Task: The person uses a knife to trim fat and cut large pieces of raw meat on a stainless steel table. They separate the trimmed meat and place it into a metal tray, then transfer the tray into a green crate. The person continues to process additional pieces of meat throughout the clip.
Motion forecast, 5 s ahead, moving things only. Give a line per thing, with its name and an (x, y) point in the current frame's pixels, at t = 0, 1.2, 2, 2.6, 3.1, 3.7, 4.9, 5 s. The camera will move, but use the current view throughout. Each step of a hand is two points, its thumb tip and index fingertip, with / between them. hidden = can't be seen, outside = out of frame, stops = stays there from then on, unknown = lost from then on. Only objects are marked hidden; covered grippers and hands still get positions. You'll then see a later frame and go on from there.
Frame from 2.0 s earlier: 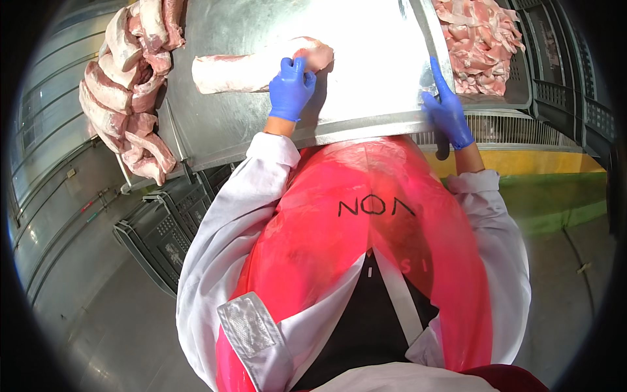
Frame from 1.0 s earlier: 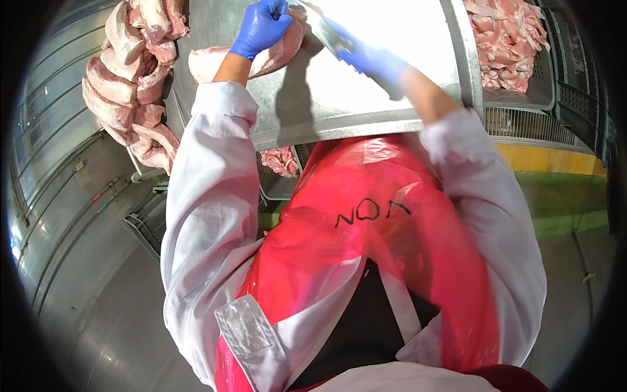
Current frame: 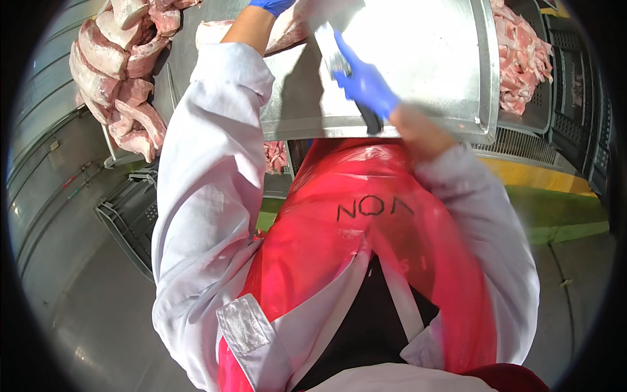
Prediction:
black-handled butcher knife: (335, 61) (328, 56) (295, 34) (270, 34) (254, 82) (226, 101) (470, 108) (464, 90)
long pork loin: (272, 31) (282, 24) (311, 3) (313, 4) (277, 24) (263, 30) (275, 18) (275, 18)
long strip of pork fat: hidden hidden outside outside outside outside (342, 61) (338, 62)
left hand: outside (329, 24)/(322, 16) (356, 7)/outside outside outside (297, 12)/(278, 2) (321, 89)/(323, 74) (385, 68)/(389, 60)
right hand: (336, 71)/(336, 35) (324, 62)/(324, 51) (298, 65)/(308, 44) (266, 43)/(276, 20) (247, 88)/(253, 59) (220, 104)/(221, 86) (471, 136)/(473, 92) (461, 113)/(470, 76)

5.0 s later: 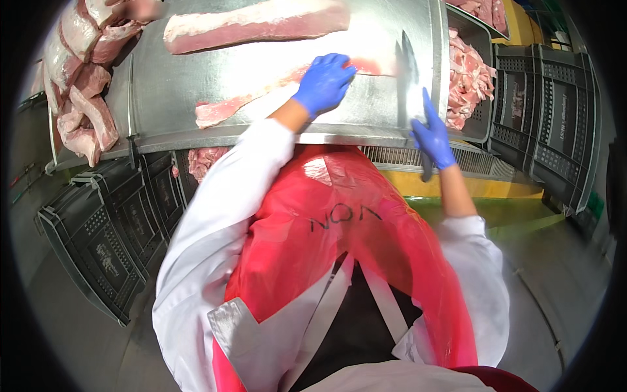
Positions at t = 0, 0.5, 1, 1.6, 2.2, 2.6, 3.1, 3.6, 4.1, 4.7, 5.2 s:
black-handled butcher knife: (416, 103) (388, 80) (412, 92) (344, 91) (313, 90) (321, 100) (396, 112) (406, 91) (342, 21) (380, 91) (341, 26)
long pork loin: (257, 26) (257, 26) (257, 26) (257, 26) (257, 26) (257, 26) (257, 26) (257, 26) (257, 26) (254, 49) (270, 46)
long strip of pork fat: (289, 80) (295, 73) (280, 76) (261, 80) (255, 88) (197, 39) (466, 71) (466, 71) hidden hidden hidden
small pink meat scrap: hidden (376, 30) outside hidden hidden hidden hidden hidden hidden hidden hidden
left hand: (348, 82)/(353, 75) (362, 28)/(370, 24) outside (279, 83)/(266, 64) (258, 75)/(257, 72) (208, 9)/outside (454, 30)/(469, 11) (190, 117)/(191, 112) (182, 79)/(176, 65) (249, 36)/(241, 34) (310, 5)/(301, 5)
right hand: (413, 123)/(422, 92) (388, 103)/(397, 70) (411, 111)/(422, 81) (363, 112)/(354, 78) (338, 105)/(314, 79) (347, 116)/(324, 93) (400, 135)/(405, 104) (406, 114)/(412, 85) (334, 29)/(353, 11) (369, 111)/(389, 86) (332, 29)/(348, 6)

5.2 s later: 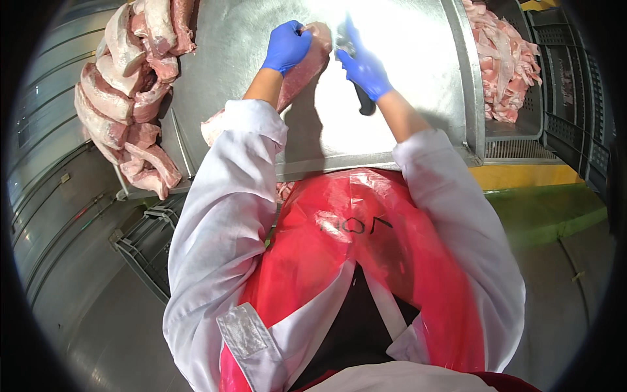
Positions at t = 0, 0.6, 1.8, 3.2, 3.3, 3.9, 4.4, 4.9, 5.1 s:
black-handled butcher knife: (348, 47) (322, 70) (292, 103) (263, 122) (258, 122) (245, 129) (209, 157) (376, 161) (458, 143)
long pork loin: (289, 83) (278, 85) (269, 92) (269, 90) (261, 91) (251, 98) (234, 111) (261, 84) (261, 84)
long strip of pork fat: hidden hidden hidden (304, 35) (295, 34) (263, 34) (269, 36) (291, 114) (336, 99)
left hand: (309, 32)/(303, 33) (294, 22)/(286, 28) (271, 7)/(269, 15) (268, 22)/(271, 31) (240, 27)/(242, 35) (122, 57)/(120, 61) (42, 162)/(42, 141) (212, 162)/(213, 157) (287, 136)/(277, 133)
right hand: (339, 53)/(348, 21) (320, 73)/(314, 41) (290, 109)/(290, 96) (253, 120)/(257, 110) (253, 124)/(257, 112) (244, 138)/(245, 126) (223, 167)/(210, 146) (399, 174)/(375, 141) (466, 170)/(466, 142)

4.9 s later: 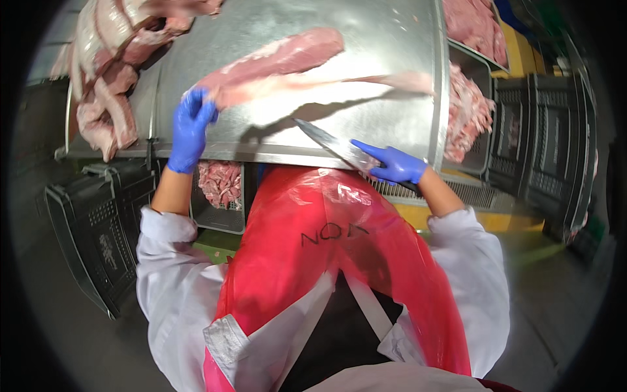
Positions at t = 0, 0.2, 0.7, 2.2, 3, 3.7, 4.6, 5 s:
black-handled butcher knife: (355, 157) (421, 160) (450, 159) (343, 122) (345, 96) (526, 54) (337, 23) (333, 45)
long pork loin: (266, 63) (266, 63) (266, 63) (266, 63) (266, 63) (268, 64) (291, 81) (291, 79)
long strip of pork fat: (315, 83) (332, 99) (361, 96) (312, 90) (320, 79) (474, 60) hidden hidden
small pink meat scrap: hidden hidden hidden (261, 132) (192, 154) hidden hidden hidden
left hand: (216, 100)/(217, 98) (274, 118)/(266, 113) (386, 84)/(385, 89) (257, 138)/(254, 136) (196, 155)/(195, 152) (268, 69)/(253, 47) (273, 115)/(259, 90) (261, 127)/(251, 111)
right hand: (372, 171)/(357, 140) (426, 181)/(427, 161) (439, 179)/(451, 161) (359, 132)/(349, 111) (356, 111)/(354, 83) (522, 64)/(517, 41) (336, 28)/(340, 8) (333, 54)/(338, 35)

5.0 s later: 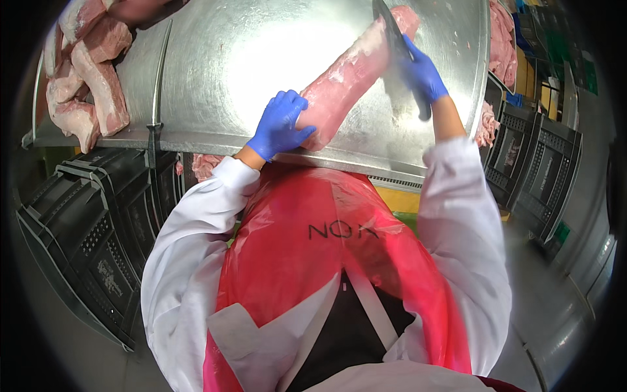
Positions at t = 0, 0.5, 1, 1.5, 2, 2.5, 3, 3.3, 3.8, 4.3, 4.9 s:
black-handled butcher knife: (400, 51) (430, 76) (395, 82) (391, 58) (401, 47) (400, 94) (368, 78) (392, 148) (370, 110) (349, 109) (317, 149)
long pork loin: (351, 76) (359, 73) (341, 72) (338, 71) (347, 69) (333, 71) (330, 72) (333, 75) (341, 77) (337, 85) (325, 87)
thin strip of meat trimming: hidden hidden hidden hidden hidden (348, 46) (353, 40) (310, 46) hidden hidden (278, 119)
left hand: (313, 127)/(304, 108) (381, 33)/(365, 30) (359, 26)/(351, 29) (359, 2)/(344, 9) (368, 40)/(357, 43) (351, 22)/(345, 25) (364, 18)/(359, 24) (281, 10)/(276, 11) (341, 49)/(340, 44) (371, 50)/(369, 49) (310, 49)/(302, 45)
right hand: (401, 63)/(404, 40) (427, 88)/(440, 66) (400, 84)/(393, 59) (399, 70)/(397, 44) (398, 51)/(407, 32) (405, 98)/(397, 72) (369, 74)/(369, 47) (400, 162)/(399, 126) (368, 119)/(371, 88) (346, 116)/(353, 83) (328, 159)/(319, 130)

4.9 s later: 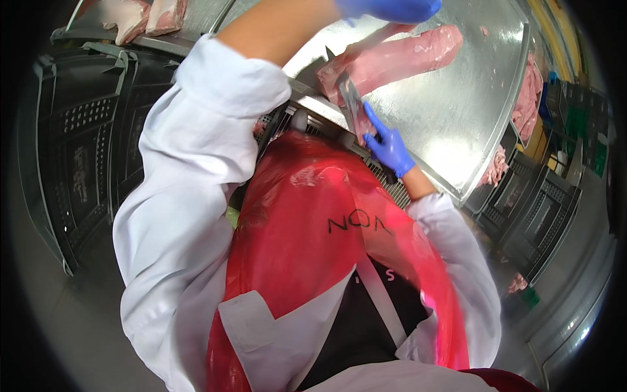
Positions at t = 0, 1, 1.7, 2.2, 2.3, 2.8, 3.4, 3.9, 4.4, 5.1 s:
black-handled butcher knife: (358, 116) (417, 37) (423, 40) (444, 53) (447, 75) (422, 55) hidden hidden (434, 82) (410, 110)
long pork loin: (390, 61) (378, 52) (388, 61) (375, 37) (377, 37) (369, 45) (369, 46) (369, 44) (369, 30) (355, 20)
left hand: outside (291, 79)/(280, 48) (363, 75)/(361, 61) (336, 32)/(348, 13) (361, 26)/(358, 1) (385, 11)/outside (385, 9)/outside outside (386, 8)/outside (365, 8)/outside
right hand: (365, 130)/(366, 100) (413, 46)/(423, 26) (420, 51)/(428, 27) (441, 61)/(452, 42) (443, 82)/(457, 65) (422, 51)/(428, 39) outside outside (429, 98)/(443, 75) (413, 131)/(418, 100)

